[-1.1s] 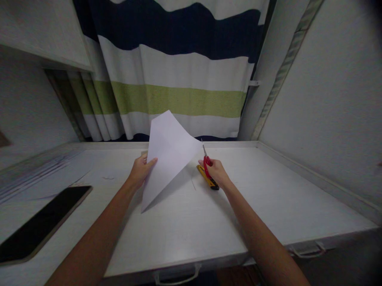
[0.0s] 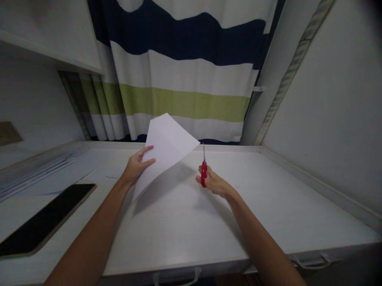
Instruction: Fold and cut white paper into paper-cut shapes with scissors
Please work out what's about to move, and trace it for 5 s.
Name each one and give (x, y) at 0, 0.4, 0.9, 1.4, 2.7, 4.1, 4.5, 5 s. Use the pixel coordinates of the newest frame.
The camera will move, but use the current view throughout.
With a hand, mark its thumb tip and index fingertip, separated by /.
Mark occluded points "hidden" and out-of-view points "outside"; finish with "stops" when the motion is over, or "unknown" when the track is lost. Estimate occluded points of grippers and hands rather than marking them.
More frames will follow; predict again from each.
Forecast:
white paper sheet: (165, 147) (168, 148) (172, 153) (171, 151) stops
red-handled scissors: (204, 168) (198, 178) (197, 179) (197, 180) stops
left hand: (157, 159)/(153, 146) (155, 160)/(154, 147) (157, 164)/(158, 150) (155, 166)/(156, 149) stops
right hand: (194, 178)/(198, 169) (205, 171)/(188, 186) (201, 171)/(188, 189) (201, 172)/(188, 191) (200, 173)/(189, 191) (194, 172)/(185, 191) (194, 173)/(184, 190) (194, 173)/(186, 192)

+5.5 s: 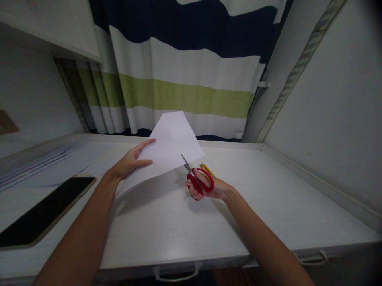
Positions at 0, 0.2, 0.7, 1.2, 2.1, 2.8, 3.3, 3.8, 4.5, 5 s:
white paper sheet: (169, 145) (170, 145) (164, 138) (175, 136) (187, 170) (186, 170) (187, 167) (186, 172) (189, 188) (185, 205)
red-handled scissors: (196, 176) (196, 176) (216, 166) (226, 172) (245, 172) stops
left hand: (154, 160)/(154, 140) (154, 160)/(154, 140) (148, 155)/(144, 135) (158, 153)/(150, 131) (160, 151)/(159, 151) (157, 152)/(154, 159) (157, 148)/(153, 158) (153, 156)/(149, 165) (143, 175)/(145, 176) (181, 191)/(188, 187)
right hand: (195, 170)/(187, 186) (195, 169)/(187, 185) (211, 168)/(215, 172) (224, 168)/(227, 168) (205, 167)/(202, 168) (206, 166)/(201, 164) (207, 162)/(202, 162) (208, 165)/(202, 164) (211, 170)/(207, 172) (198, 178)/(194, 182)

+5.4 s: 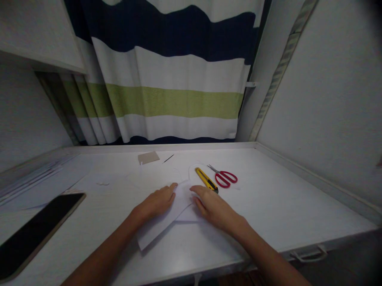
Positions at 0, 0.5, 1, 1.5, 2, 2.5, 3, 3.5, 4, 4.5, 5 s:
white paper sheet: (179, 208) (180, 205) (173, 199) (176, 222) (175, 224) (183, 224) (184, 225) (186, 229) (188, 230) stops
left hand: (176, 193)/(178, 187) (163, 228)/(169, 200) (154, 208)/(155, 201) (160, 246)/(158, 221) (160, 245)/(159, 216) (168, 234)/(180, 221) (178, 217)/(184, 202) (180, 222)/(186, 204) (183, 227)/(185, 206) (183, 228)/(185, 207) (185, 278)/(188, 234)
right hand: (195, 197)/(189, 189) (193, 209)/(195, 189) (190, 213)/(195, 191) (185, 219)/(184, 203) (179, 217)/(176, 197) (181, 220)/(177, 216) (182, 218)/(176, 213) (182, 218)/(176, 213) (209, 187)/(199, 176) (178, 204)/(171, 195) (180, 198)/(174, 189)

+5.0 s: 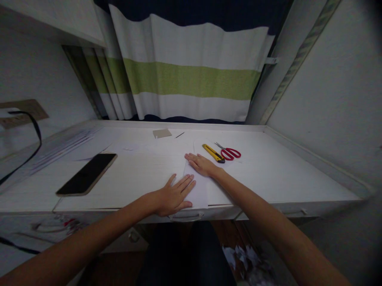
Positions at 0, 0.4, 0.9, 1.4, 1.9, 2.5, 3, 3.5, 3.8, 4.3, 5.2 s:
white paper sheet: (196, 184) (193, 182) (194, 183) (193, 181) (193, 180) (191, 181) (180, 156) (180, 143) (184, 149) (174, 164) (183, 172)
left hand: (194, 204)/(196, 184) (188, 177)/(193, 168) (184, 206)/(192, 181) (187, 165)/(192, 161) (181, 185)/(188, 179) (178, 204)/(183, 183) (149, 148)/(150, 147) (144, 126)/(146, 127) (156, 127)/(153, 125) (171, 140)/(171, 138) (185, 183)/(189, 172)

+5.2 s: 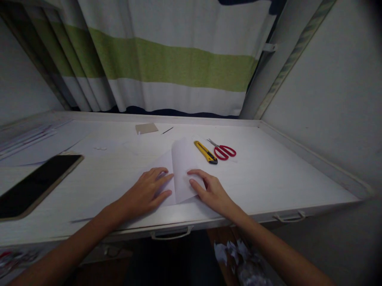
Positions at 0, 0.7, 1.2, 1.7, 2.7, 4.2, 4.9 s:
white paper sheet: (167, 179) (167, 178) (167, 177) (166, 182) (167, 208) (168, 213) (168, 212)
red-handled scissors: (221, 149) (221, 149) (244, 151) (223, 278) outside outside outside
left hand: (169, 193)/(175, 177) (172, 192)/(176, 175) (174, 203)/(177, 178) (177, 210)/(182, 184) (178, 238)/(191, 213) (182, 254)/(189, 222) (182, 254)/(189, 221)
right hand: (191, 182)/(187, 174) (220, 153)/(224, 151) (239, 151)/(234, 156) outside outside outside outside

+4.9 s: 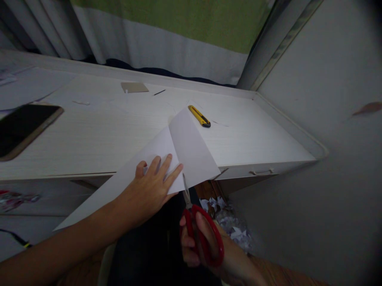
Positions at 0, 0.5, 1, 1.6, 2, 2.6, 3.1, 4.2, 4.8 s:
red-handled scissors: (195, 221) (195, 222) (195, 222) (195, 222) (195, 222) (195, 222) (195, 222) (195, 228) (191, 232)
left hand: (176, 188)/(182, 167) (175, 189)/(182, 167) (177, 189)/(182, 167) (176, 190)/(181, 167) (176, 189)/(182, 167) (175, 189)/(182, 168) (176, 189)/(182, 168) (165, 186)/(179, 168) (164, 188)/(178, 170)
right hand: (197, 213)/(183, 225) (197, 212)/(183, 226) (196, 214)/(183, 226) (197, 213)/(183, 226) (196, 214)/(182, 227) (197, 214)/(184, 228) (196, 215)/(183, 228) (206, 241)/(184, 234) (196, 244)/(173, 239)

